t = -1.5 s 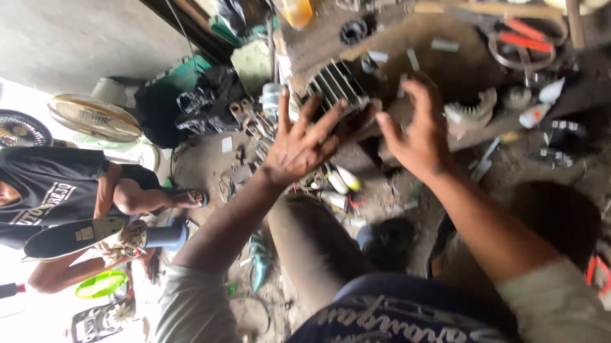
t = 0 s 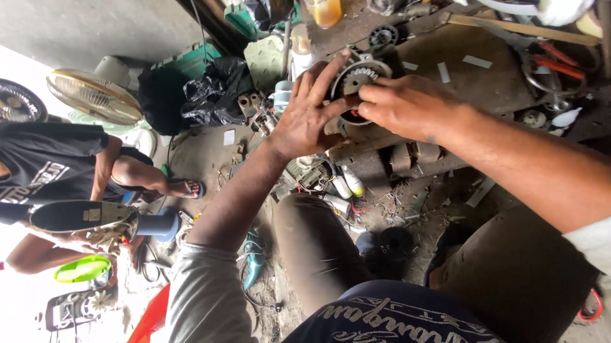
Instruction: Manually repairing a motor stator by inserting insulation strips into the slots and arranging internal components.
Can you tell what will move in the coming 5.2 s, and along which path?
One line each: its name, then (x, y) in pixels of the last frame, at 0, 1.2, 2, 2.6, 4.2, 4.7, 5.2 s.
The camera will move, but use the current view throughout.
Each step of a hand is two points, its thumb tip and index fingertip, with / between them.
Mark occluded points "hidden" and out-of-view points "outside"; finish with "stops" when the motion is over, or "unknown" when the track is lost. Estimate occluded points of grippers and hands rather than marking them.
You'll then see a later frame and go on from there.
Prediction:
finned metal motor stator housing: (359, 88) (348, 88) (349, 92) (352, 97) (370, 94) (368, 94) (368, 107)
left hand: (345, 140)/(359, 100) (343, 142)/(353, 97) (344, 143)/(356, 104) (344, 146)/(355, 110) (357, 135)/(344, 98) (358, 94)/(357, 89) (347, 109)/(331, 96)
right hand: (365, 112)/(379, 117) (353, 114)/(359, 113) (356, 99)/(364, 80) (357, 108)/(374, 111) (480, 2)/(497, 3) unknown

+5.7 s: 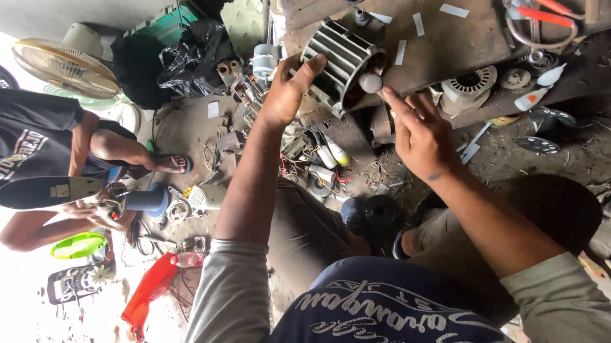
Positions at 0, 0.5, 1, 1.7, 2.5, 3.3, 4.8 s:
finned metal motor stator housing: (342, 65) (339, 54) (352, 53) (358, 49) (342, 55) (343, 56) (323, 49)
hammer with grey grip: (393, 103) (384, 102) (393, 113) (373, 119) (416, 106) (498, 27) (498, 27)
left hand: (321, 64)/(305, 58) (316, 57)/(324, 54) (342, 50)/(335, 51) (350, 45)/(344, 63) (334, 48)/(331, 47) (356, 91)/(297, 52) (320, 105)/(324, 67)
right hand: (399, 109)/(389, 90) (393, 100)/(378, 86) (406, 110)/(403, 83) (384, 118)/(379, 92) (421, 95)/(413, 81) (370, 74)/(404, 30) (338, 64)/(343, 69)

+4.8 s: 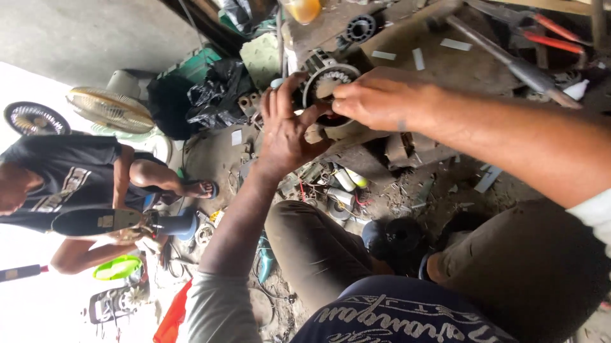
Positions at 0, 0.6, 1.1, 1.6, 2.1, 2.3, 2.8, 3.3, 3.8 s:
finned metal motor stator housing: (329, 91) (323, 94) (329, 91) (322, 101) (324, 99) (313, 104) (313, 113) (313, 119) (308, 118)
left hand: (330, 139)/(331, 107) (326, 143)/(325, 107) (323, 144)/(321, 109) (322, 149)/(317, 99) (324, 151)/(306, 98) (329, 153)/(304, 103) (285, 163)/(303, 118) (318, 171)/(319, 161) (313, 158)/(257, 111)
right hand: (344, 103)/(350, 106) (326, 118)/(353, 118) (343, 126)/(350, 120) (351, 120)/(338, 109) (373, 132)/(353, 107) (364, 140)/(348, 114) (366, 84)/(364, 65) (323, 151)/(337, 112) (353, 142)/(353, 137)

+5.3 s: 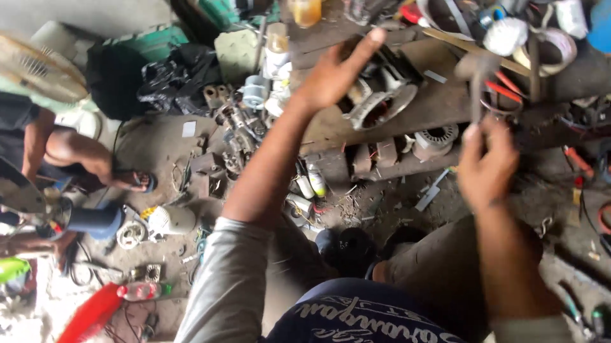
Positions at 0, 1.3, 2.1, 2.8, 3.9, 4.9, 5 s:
finned metal motor stator housing: (380, 86) (366, 100) (358, 103) (369, 89) (349, 100) (322, 65) (319, 66)
hammer with grey grip: (477, 116) (417, 164) (389, 151) (402, 139) (472, 87) (412, 60) (412, 60)
left hand: (381, 35)/(383, 51) (324, 83)/(340, 90) (320, 99)/(331, 106) (340, 68)/(342, 90) (313, 88)/(326, 81) (328, 106)/(331, 82) (324, 99)/(322, 75)
right hand: (472, 133)/(481, 121) (412, 174)/(418, 156) (393, 168)/(389, 147) (413, 150)/(403, 143) (462, 112)/(461, 94) (342, 88)/(345, 90) (325, 83)/(325, 72)

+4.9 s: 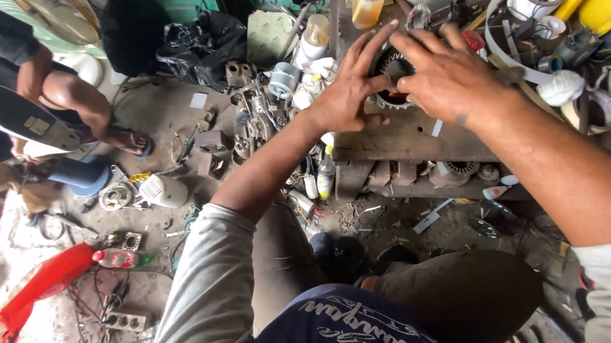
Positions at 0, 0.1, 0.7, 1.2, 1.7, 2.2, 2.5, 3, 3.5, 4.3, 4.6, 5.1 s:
finned metal motor stator housing: (397, 76) (394, 76) (393, 75) (395, 78) (395, 82) (397, 83) (395, 84) (399, 82) (398, 87) (400, 87) (395, 87) (418, 101)
left hand: (388, 119)/(401, 96) (384, 111)/(393, 86) (390, 113)/(388, 92) (385, 117)/(388, 93) (383, 96)/(385, 104) (385, 106)/(392, 96) (384, 108)/(393, 101) (390, 100)/(399, 79) (382, 119)/(391, 102) (383, 126)/(393, 108) (393, 135)/(397, 99) (405, 160)/(403, 133)
right hand: (413, 104)/(412, 107) (397, 96)/(396, 84) (404, 100)/(399, 78) (402, 103)/(413, 102) (392, 113)/(403, 107) (414, 115)/(409, 96) (403, 90)/(403, 61) (408, 102)/(409, 62) (422, 119)/(431, 116) (406, 121)/(418, 117) (411, 106)/(413, 69) (415, 131)/(439, 126)

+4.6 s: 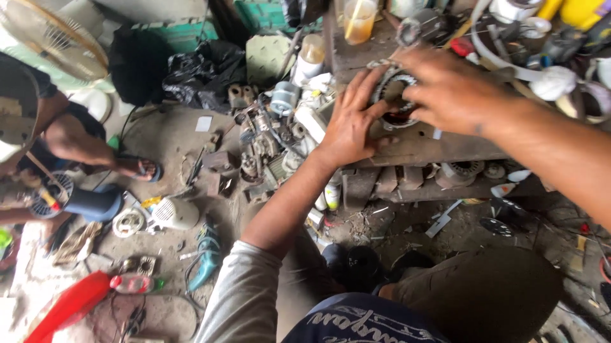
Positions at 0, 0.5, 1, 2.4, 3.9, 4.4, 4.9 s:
finned metal motor stator housing: (395, 93) (414, 106) (402, 115) (423, 123) (400, 121) (405, 114) (405, 114)
left hand: (398, 139)/(398, 104) (412, 161)/(407, 136) (392, 97)/(380, 106) (404, 100)/(398, 91) (384, 96)/(380, 91) (399, 176)/(408, 172) (409, 153)/(413, 161)
right hand: (412, 110)/(411, 75) (419, 134)/(441, 127) (429, 137)/(445, 135) (489, 147)/(489, 143) (400, 173)/(393, 166) (397, 177)/(394, 177) (408, 166)/(404, 168)

